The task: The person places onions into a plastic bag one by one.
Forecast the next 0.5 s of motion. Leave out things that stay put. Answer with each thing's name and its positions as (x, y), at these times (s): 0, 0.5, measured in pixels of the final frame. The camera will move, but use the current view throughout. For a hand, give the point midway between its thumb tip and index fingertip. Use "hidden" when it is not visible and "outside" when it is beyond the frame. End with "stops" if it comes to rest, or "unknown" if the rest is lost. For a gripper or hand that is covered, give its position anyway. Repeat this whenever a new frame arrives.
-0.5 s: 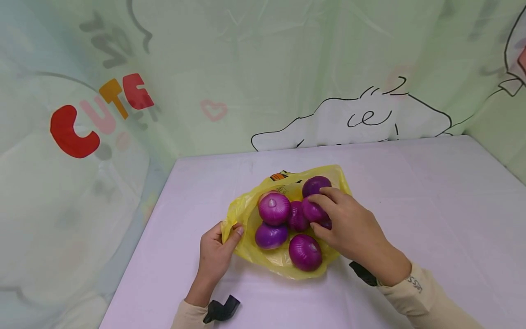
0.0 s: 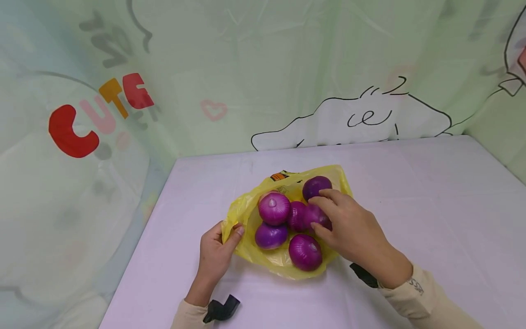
purple onion: (317, 218) (323, 246)

